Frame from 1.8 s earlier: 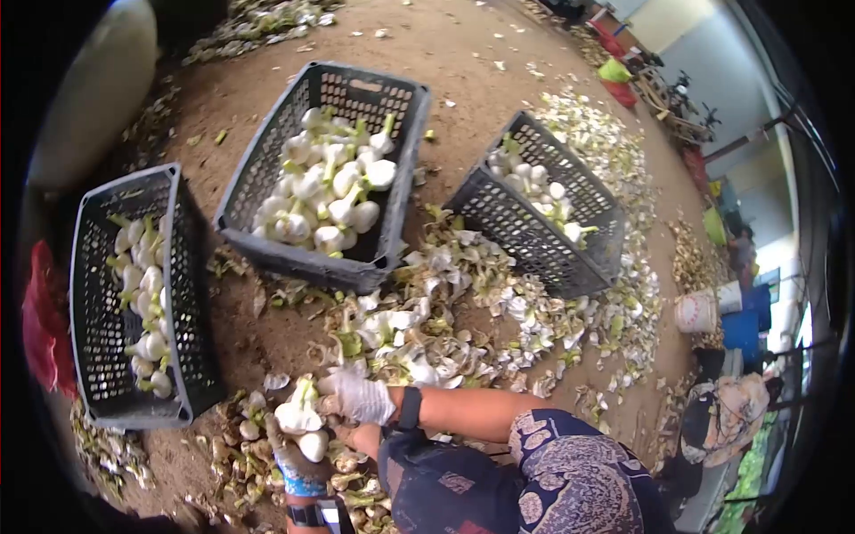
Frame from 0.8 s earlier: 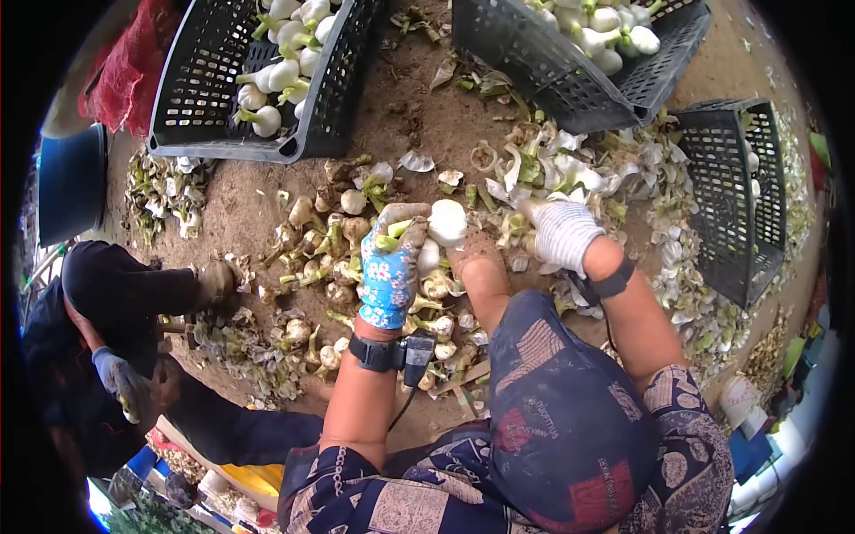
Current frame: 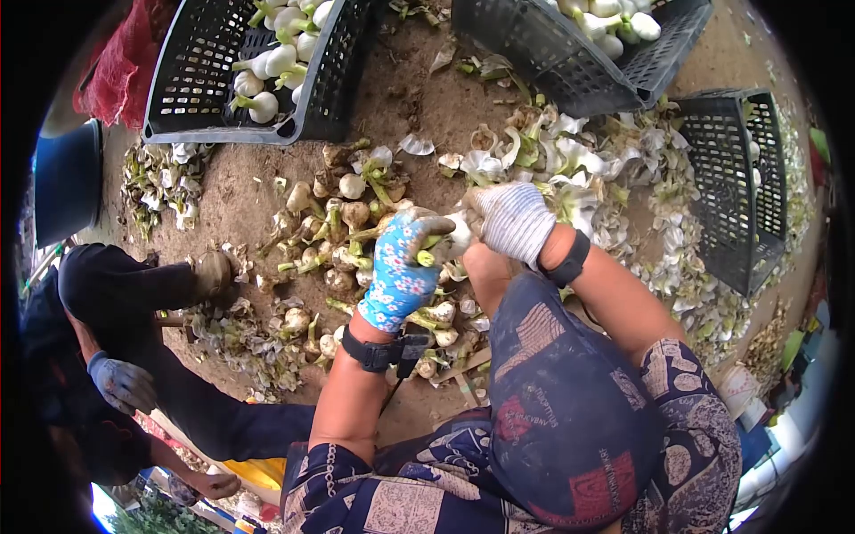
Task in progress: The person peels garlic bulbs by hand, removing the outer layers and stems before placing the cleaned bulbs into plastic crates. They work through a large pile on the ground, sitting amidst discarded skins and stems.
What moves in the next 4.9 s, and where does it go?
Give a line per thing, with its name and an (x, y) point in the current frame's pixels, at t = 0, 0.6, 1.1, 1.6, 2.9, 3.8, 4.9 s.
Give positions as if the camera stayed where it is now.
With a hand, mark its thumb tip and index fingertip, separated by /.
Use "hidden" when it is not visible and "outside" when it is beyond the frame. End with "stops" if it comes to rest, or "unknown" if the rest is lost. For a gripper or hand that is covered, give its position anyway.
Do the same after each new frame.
white garlic bulb with green stem: (427, 254) (420, 233) (496, 214) (781, 234) hidden hidden hidden
garlic bulb with green stem: (457, 232) (436, 200) (545, 213) (784, 196) hidden hidden hidden
garlic bulb with green stem: hidden hidden hidden hidden (427, 209) (480, 206) (451, 211)
left hand: (443, 241)/(448, 224) (404, 203)/(410, 184) (452, 165)/(463, 149) (405, 214)/(414, 208) (446, 229)/(407, 183) (486, 218)/(469, 167) (427, 193)/(450, 181)
right hand: (478, 218)/(476, 209) (471, 219)/(440, 168) (537, 236)/(482, 173) (785, 235)/(776, 199) (453, 230)/(431, 190) (491, 189)/(479, 196) (540, 192)/(533, 167)

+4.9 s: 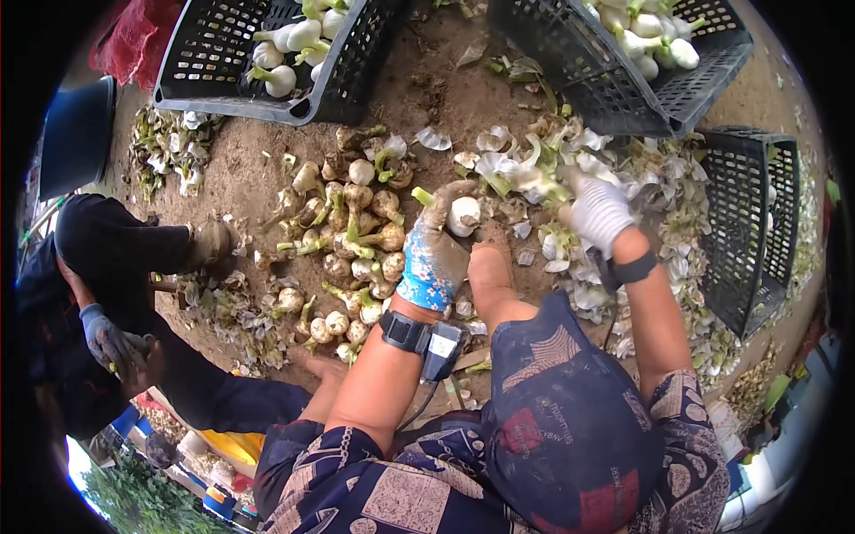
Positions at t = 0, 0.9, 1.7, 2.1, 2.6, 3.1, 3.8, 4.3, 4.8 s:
garlic bulb with green stem: (462, 215) (444, 220) (385, 186) (427, 219) (456, 236) (466, 245) (464, 256) (468, 249) (431, 244)
garlic bulb with green stem: (397, 175) (397, 175) (447, 193) (477, 204) (459, 187) (480, 216) (476, 218) (488, 205) (465, 211)
left hand: (440, 193)/(465, 184) (413, 194)/(444, 187) (391, 186)/(383, 165) (438, 185)/(436, 166) (469, 209)/(447, 168) (486, 230)/(477, 184) (471, 220)/(480, 184) (476, 218)/(458, 182) (446, 219)/(448, 200)
right hand: (555, 207)/(552, 180) (514, 235)/(516, 229) (513, 220)/(502, 198) (483, 217)/(468, 168) (515, 192)/(501, 155) (506, 203)/(503, 204) (509, 217)/(501, 218) (533, 210)/(502, 203) (582, 185)/(582, 174)

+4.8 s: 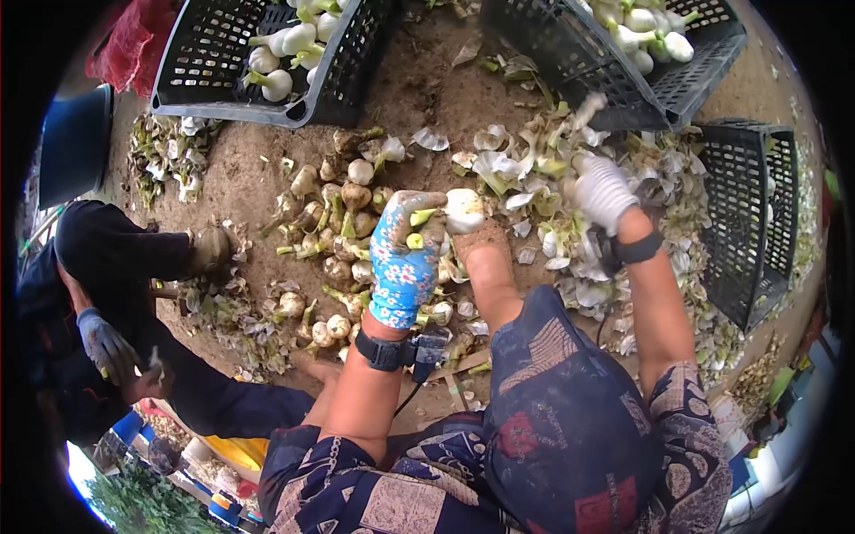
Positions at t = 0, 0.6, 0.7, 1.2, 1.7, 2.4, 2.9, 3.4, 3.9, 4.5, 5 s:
garlic bulb with green stem: (430, 243) (456, 260) (451, 266) (422, 230) (665, 243) hidden hidden hidden hidden hidden hidden
garlic bulb with green stem: (464, 210) (479, 224) (493, 250) (441, 192) (674, 195) hidden hidden hidden hidden hidden hidden
garlic bulb with green stem: (345, 142) (345, 142) (345, 142) (345, 142) (345, 142) (388, 166) (477, 216) (495, 217) (492, 207) (471, 229) (458, 236)
left hand: (444, 218)/(446, 198) (475, 252)/(485, 223) (468, 256)/(478, 234) (410, 198)/(423, 185) (562, 228)/(559, 156) (407, 174)/(375, 154) (499, 240)/(482, 179) (517, 224)/(492, 162) (483, 223)/(463, 193) (469, 210)/(473, 187) (440, 209)/(454, 181)
right hand: (580, 181)/(580, 170) (497, 218)/(504, 216) (499, 215)/(503, 212) (510, 231)/(508, 173) (679, 219)/(682, 174) (481, 190)/(474, 177) (492, 202)/(487, 203) (521, 200)/(512, 214) (513, 220)/(512, 222) (498, 231)/(501, 213) (501, 224)/(500, 214)

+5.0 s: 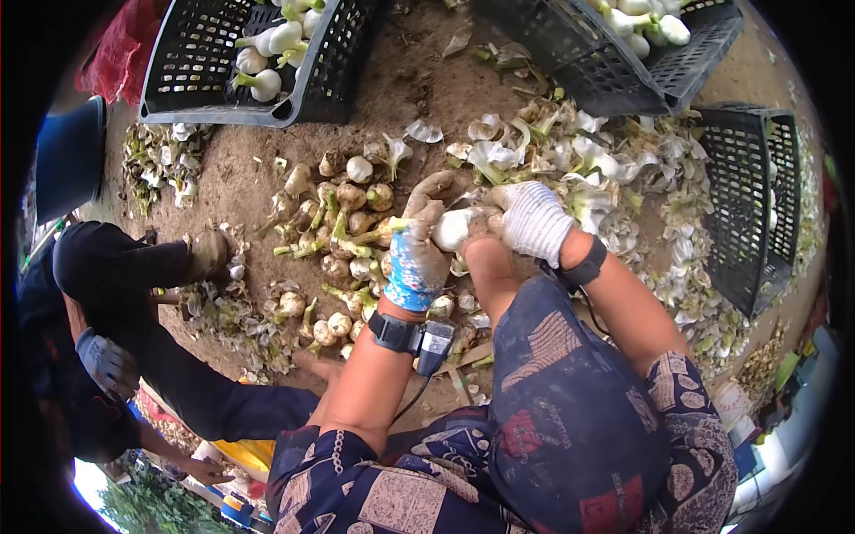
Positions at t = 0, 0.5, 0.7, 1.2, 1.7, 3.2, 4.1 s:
garlic bulb with green stem: (454, 230) (459, 224) (381, 203) (353, 178) (455, 255) (429, 252) (436, 262)
garlic bulb with long green stem: (358, 168) (358, 168) (360, 172) (364, 181) (470, 220) (454, 223) (465, 240)
left hand: (434, 203)/(448, 174) (434, 199)/(460, 173) (377, 170)/(372, 156) (377, 184)/(365, 166) (486, 237)/(461, 186) (429, 223)/(430, 191) (441, 244)/(443, 209)
right hand: (498, 215)/(497, 205) (490, 250)/(484, 227) (533, 245)/(513, 237) (499, 212)/(480, 199) (482, 213)/(480, 208) (576, 195)/(582, 178) (489, 226)/(499, 216)

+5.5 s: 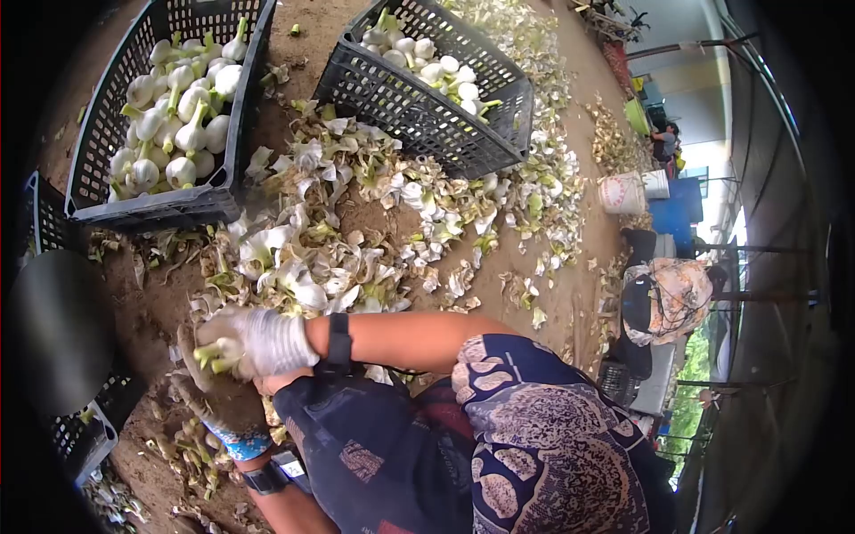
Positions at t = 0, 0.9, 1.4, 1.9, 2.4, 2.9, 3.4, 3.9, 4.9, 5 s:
garlic bulb with green stem: hidden hidden (196, 405) (188, 397) (187, 403) (199, 438) (215, 406) (219, 422) (239, 475) (237, 469)
left hand: (189, 378)/(197, 342) (166, 424)/(145, 405) (209, 409)/(173, 390) (210, 403)/(159, 383) (174, 418)/(172, 392) (172, 448)/(179, 413) (203, 404)/(187, 399) (183, 444)/(180, 405) (219, 459)/(195, 456) (221, 451)/(192, 440)
right hand: (239, 379)/(206, 351) (207, 404)/(198, 392) (194, 384)/(193, 374) (180, 390)/(183, 377) (189, 396)/(196, 391) (211, 364)/(207, 355) (225, 404)/(229, 392) (236, 403)/(235, 394) (190, 434)/(177, 425) (182, 438)/(173, 429)

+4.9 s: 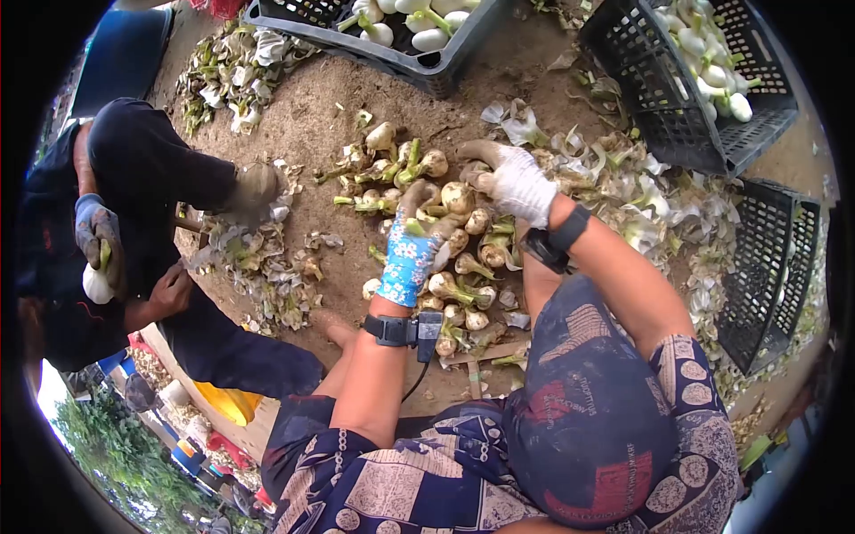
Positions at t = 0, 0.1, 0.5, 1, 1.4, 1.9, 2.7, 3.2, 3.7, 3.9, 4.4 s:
garlic bulb with green stem: (437, 247) (464, 248) (500, 236) (537, 238) (526, 234) (517, 230) (486, 232) (496, 202) hidden hidden hidden
garlic bulb with long green stem: (458, 198) (471, 207) (510, 195) (555, 189) (562, 190) (551, 200) (524, 211) (633, 208) (798, 276) hidden hidden
left hand: (451, 219)/(427, 183) (484, 226)/(465, 181) (526, 212)/(505, 173) (530, 179)/(546, 173) (543, 204)/(531, 183) (536, 212)/(539, 195) (491, 208)/(489, 190) (496, 154)/(507, 147) (602, 213)/(601, 182) (604, 267)/(592, 232) (486, 174)/(456, 136)
right hand: (470, 176)/(461, 154) (494, 175)/(481, 156) (533, 190)/(528, 186) (583, 193)/(567, 196) (581, 211)/(575, 230) (584, 211)/(591, 193) (589, 254)/(583, 248) (609, 228)/(599, 182) (793, 272)/(813, 255) (676, 243)/(695, 206) (535, 192)/(538, 154)

